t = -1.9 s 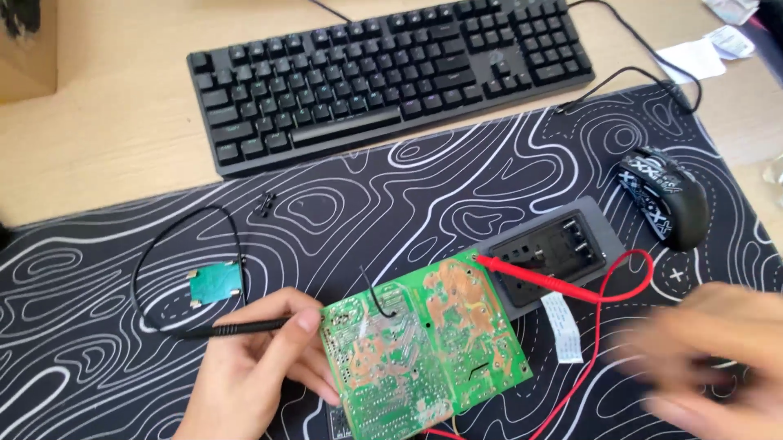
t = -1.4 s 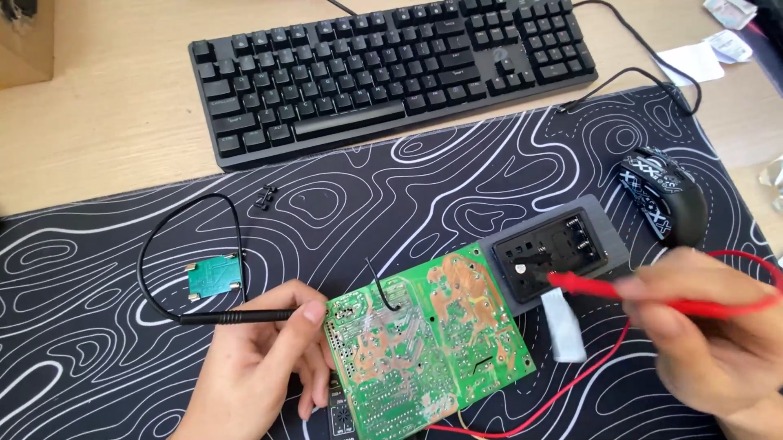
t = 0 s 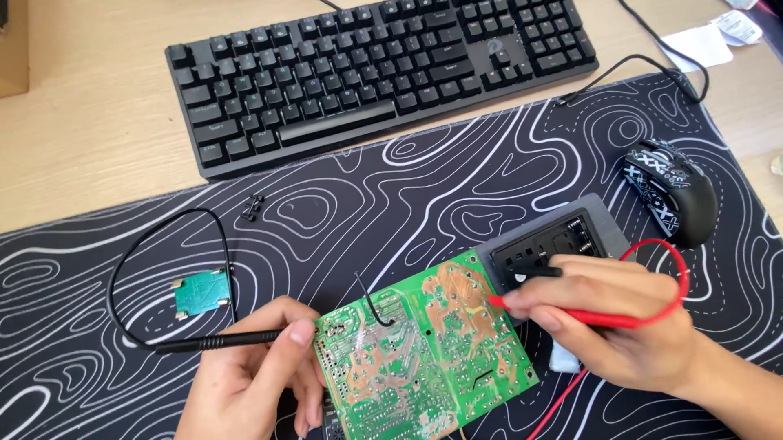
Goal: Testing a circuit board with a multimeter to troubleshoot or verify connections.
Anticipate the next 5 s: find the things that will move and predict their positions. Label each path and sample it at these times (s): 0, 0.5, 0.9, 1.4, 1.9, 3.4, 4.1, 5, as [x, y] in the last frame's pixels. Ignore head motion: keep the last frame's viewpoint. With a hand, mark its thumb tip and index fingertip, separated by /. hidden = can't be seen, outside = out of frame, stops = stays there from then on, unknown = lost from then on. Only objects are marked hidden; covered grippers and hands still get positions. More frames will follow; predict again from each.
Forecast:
red multimeter probe: [563, 313] [565, 308] [665, 239] [603, 245] [563, 258] [572, 244] [573, 252] [572, 258]
small black screwdriver: [536, 271] [536, 270] [555, 275] [583, 283] [539, 297] [557, 280] [555, 289] [551, 291]
left hand: [308, 317]/[327, 356] [307, 317]/[324, 354] [309, 318]/[323, 357] [310, 323]/[328, 353] [303, 326]/[323, 345] stops
right hand: [538, 313]/[516, 297] [531, 309]/[510, 292] [632, 251]/[591, 241] [562, 290]/[558, 279] [527, 308]/[516, 301] [530, 292]/[514, 276] [535, 295]/[512, 279] [534, 299]/[509, 281]

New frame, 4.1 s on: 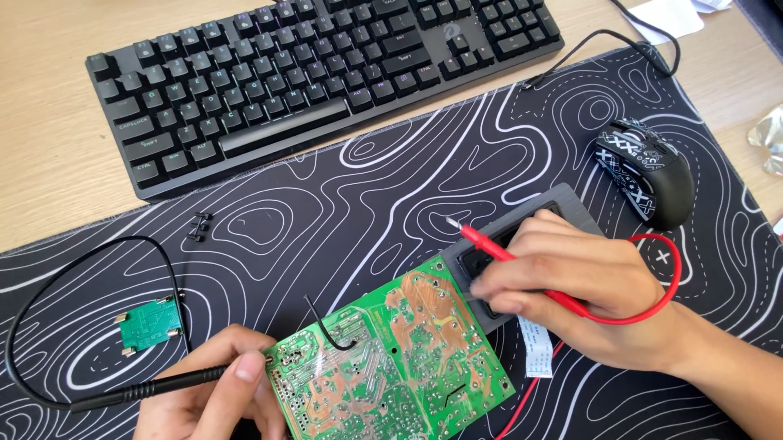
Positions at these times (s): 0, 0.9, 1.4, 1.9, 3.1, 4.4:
red multimeter probe: [522, 269] [522, 275] [521, 275] [523, 274] [524, 277] [526, 285]

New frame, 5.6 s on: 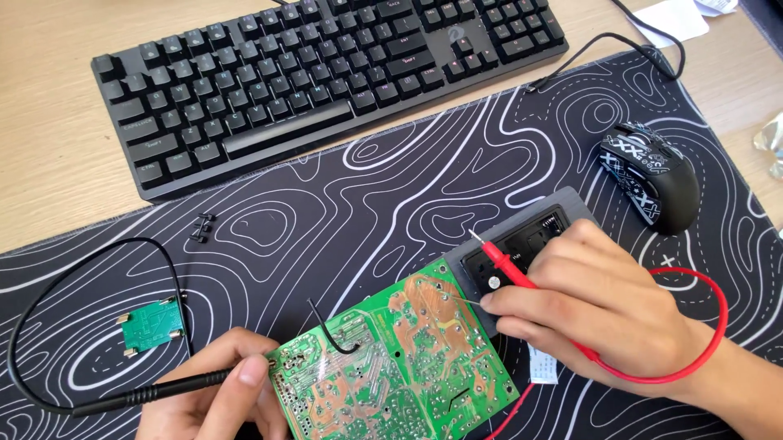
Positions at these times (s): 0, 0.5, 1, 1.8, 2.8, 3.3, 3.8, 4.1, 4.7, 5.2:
large green circuit board: [391, 362] [392, 363] [393, 363] [393, 362] [394, 364] [390, 373] stops
black multimeter probe: [165, 389] [165, 389] [164, 390] [164, 387] [167, 384] [173, 359] [176, 360] [176, 361] [176, 368] [173, 372]
red multimeter probe: [536, 296] [536, 297] [537, 296] [526, 285] [525, 272] [527, 280] [530, 281] [532, 279] [532, 282] [571, 256]
small black screwdriver: [526, 319] [526, 319] [529, 315] [524, 304] [536, 285] [537, 295] [540, 294] [539, 296] [541, 298] [565, 280]
left hand: [264, 355]/[287, 379] [264, 355]/[288, 380] [266, 354]/[289, 379] [265, 354]/[289, 379] [269, 353]/[292, 376] [270, 339]/[290, 381] [280, 340]/[289, 386] stops
right hand: [502, 324]/[489, 296] [500, 325]/[486, 294] [501, 326]/[487, 295] [495, 316]/[478, 295] [498, 299]/[478, 296] [502, 309]/[485, 314] [507, 310]/[490, 313] [506, 308]/[484, 306] [507, 312]/[484, 307] [546, 290]/[524, 278]

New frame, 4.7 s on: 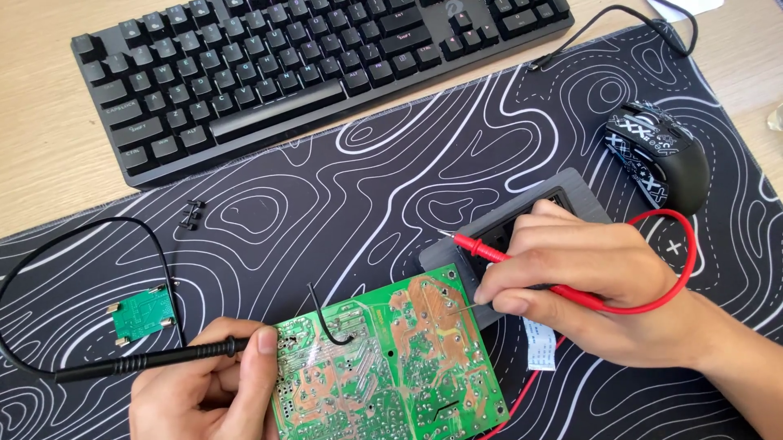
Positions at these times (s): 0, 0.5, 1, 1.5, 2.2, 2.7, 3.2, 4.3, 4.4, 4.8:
black multimeter probe: [160, 358] [158, 362] [154, 384] [155, 390] [150, 390] [151, 388] [156, 383] [161, 373] stops
red multimeter probe: [526, 271] [567, 244] [564, 242] [556, 254] [593, 210] [569, 226] [693, 332] [525, 342] [526, 340] [521, 353]
small black screwdriver: [536, 287] [561, 269] [560, 270] [552, 284] [586, 234] [569, 226] hidden [522, 215] stops
left hand: [268, 327]/[285, 364] [267, 331]/[283, 358] [262, 340]/[274, 381] [267, 341]/[279, 377] [263, 343]/[277, 378] [264, 342]/[275, 376] [268, 341]/[279, 369] [273, 339]/[285, 361] stops
right hand: [500, 302]/[476, 296] [541, 279]/[518, 267] [540, 279]/[518, 265] [528, 287]/[518, 275] [571, 234]/[557, 234] [554, 253]/[539, 185] [646, 337]/[723, 331] [507, 353]/[485, 331] [507, 350]/[485, 328] [501, 362]/[481, 338]

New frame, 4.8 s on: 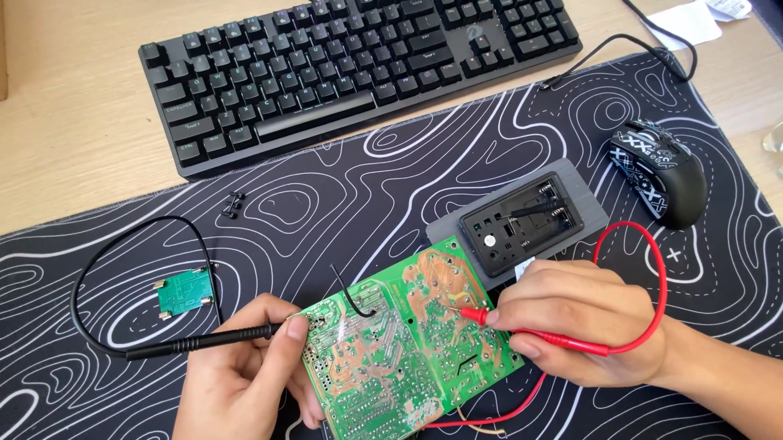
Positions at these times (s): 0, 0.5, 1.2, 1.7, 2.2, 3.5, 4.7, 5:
red multimeter probe: [533, 332] [520, 366] [501, 368] [499, 363] [508, 353] [494, 368] [503, 364] [508, 367]
right hand: [515, 340]/[496, 319] [497, 370]/[485, 348] [493, 383]/[467, 352] [490, 381]/[468, 349] [492, 354]/[468, 343] [477, 377]/[457, 349] [493, 378]/[472, 354] [500, 382]/[474, 357]

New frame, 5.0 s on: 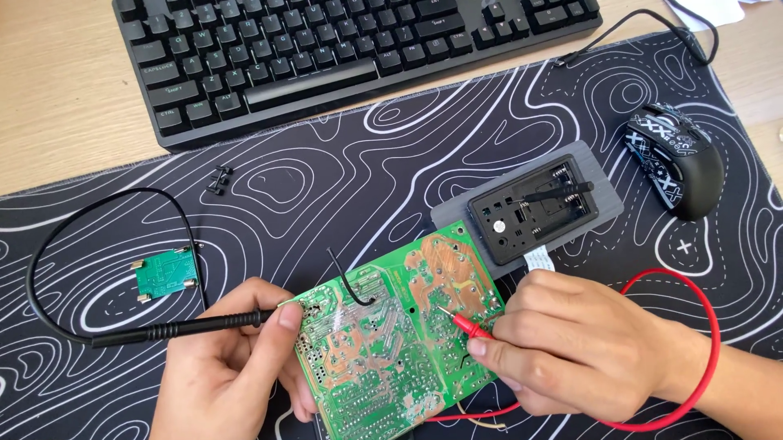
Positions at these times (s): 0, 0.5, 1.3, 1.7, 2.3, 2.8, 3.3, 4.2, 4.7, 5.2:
large green circuit board: [401, 329] [403, 328] [410, 329] [414, 326] [420, 340] [420, 345] [429, 357] [436, 357] [455, 350] [449, 349]
black multimeter probe: [184, 329] [183, 329] [181, 332] [186, 334] [193, 347] [198, 372] [206, 391] [226, 318] [281, 243] [283, 262]
red multimeter probe: [514, 359] [514, 363] [672, 253] [623, 155] [533, 171] [484, 144] [482, 150] [519, 169] [525, 169] [543, 196]
gray device housing with battery compartment: [529, 209] [529, 209] [529, 209] [528, 198] [438, 202] [424, 206] [424, 205] [426, 211] stops
left hand: [296, 305]/[307, 329] [297, 304]/[307, 328] [295, 303]/[306, 335] [299, 309]/[316, 337] [305, 319]/[318, 341] [314, 334]/[319, 350] [313, 346]/[324, 346] [326, 316]/[329, 358] [352, 314]/[321, 340] outside/[329, 277]
right hand: [505, 375]/[478, 348] [497, 366]/[477, 349] [596, 295]/[584, 267] [567, 242]/[582, 157] [494, 242]/[486, 156] [429, 261]/[439, 140] [442, 258]/[432, 148] [479, 268]/[458, 153] [490, 260]/[464, 152] [499, 319]/[480, 193]

